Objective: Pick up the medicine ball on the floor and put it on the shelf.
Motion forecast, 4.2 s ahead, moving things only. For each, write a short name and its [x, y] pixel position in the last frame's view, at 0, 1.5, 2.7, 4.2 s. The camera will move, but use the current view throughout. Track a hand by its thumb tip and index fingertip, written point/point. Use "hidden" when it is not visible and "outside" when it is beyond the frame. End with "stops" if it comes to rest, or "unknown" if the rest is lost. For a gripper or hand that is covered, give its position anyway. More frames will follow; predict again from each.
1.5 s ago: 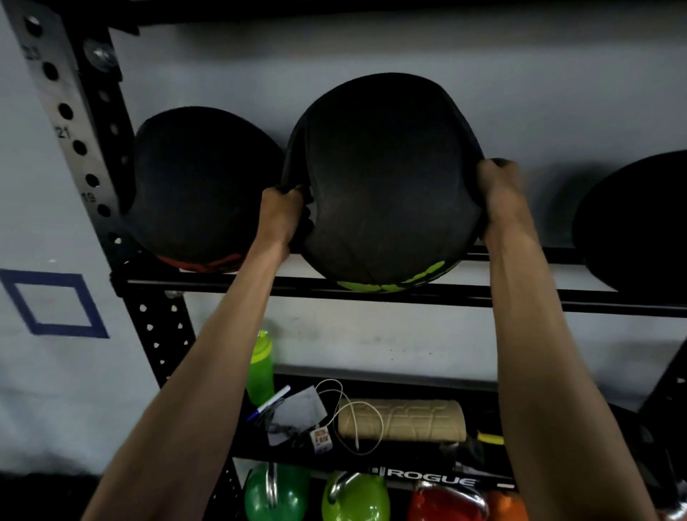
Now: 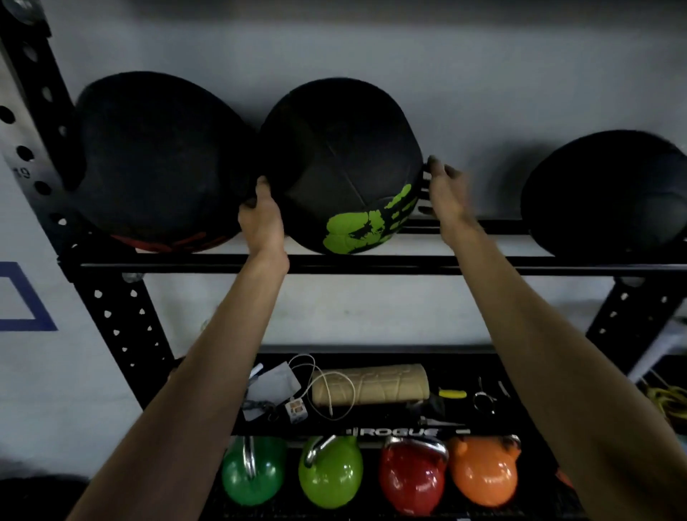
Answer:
left hand: [267, 182]/[268, 193] outside outside outside
right hand: [427, 165]/[413, 177] outside outside outside

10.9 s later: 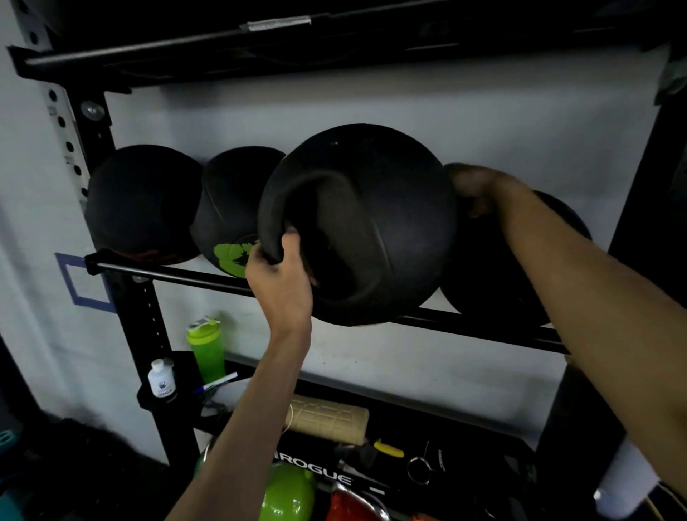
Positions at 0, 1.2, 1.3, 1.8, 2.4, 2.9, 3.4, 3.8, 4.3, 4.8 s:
7KG medicine ball with cream handprint: [357, 223] [338, 220] [331, 218] [345, 218] [359, 217] [350, 217] [356, 215] [369, 215] [385, 221] [367, 215]
left hand: [292, 228]/[296, 254] [312, 222]/[280, 183] [310, 220]/[283, 180] [281, 164]/[291, 151] [282, 187]/[280, 170] [362, 168]/[365, 130] [334, 175]/[367, 127] [362, 156]/[395, 123] [372, 144]/[399, 136] [434, 214]/[441, 193]
right hand: [428, 193]/[423, 199] [397, 157]/[415, 144] [371, 173]/[406, 144] [371, 163]/[412, 139] [390, 150]/[428, 132] [400, 147]/[425, 137] [474, 199]/[469, 219] [526, 208]/[522, 200] [523, 204]/[517, 199] [514, 243]/[522, 226]

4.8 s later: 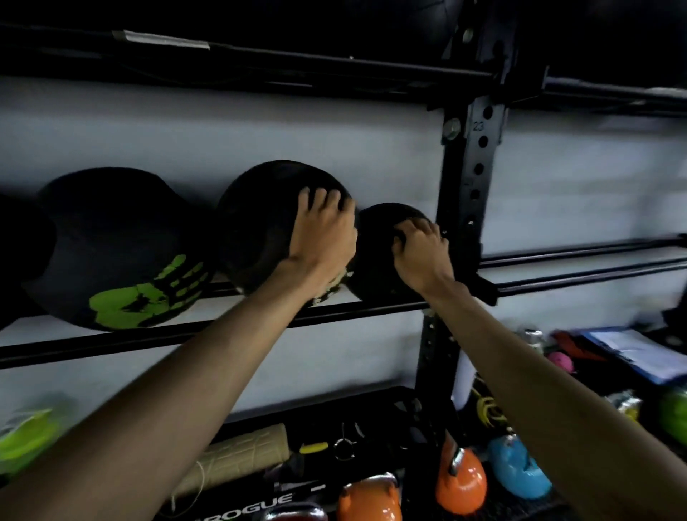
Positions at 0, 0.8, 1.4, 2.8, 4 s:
left hand: [346, 225]/[344, 207] outside outside outside outside
right hand: [397, 238]/[396, 226] outside outside outside outside

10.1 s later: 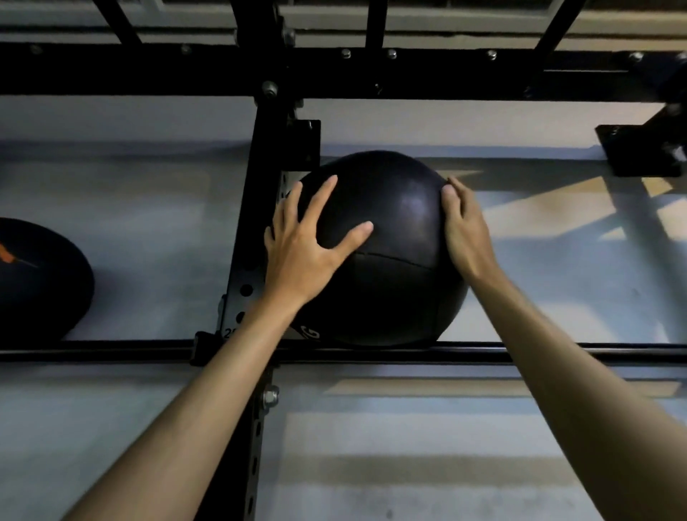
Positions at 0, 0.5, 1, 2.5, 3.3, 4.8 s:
large black wall ball with yellow tag: [374, 249] [370, 267] [363, 268] hidden hidden hidden
left hand: [361, 226]/[332, 180] [351, 226]/[331, 205] [470, 473]/[466, 464] unknown
right hand: [442, 194]/[443, 183] [425, 239]/[441, 215] [542, 471]/[533, 457] unknown

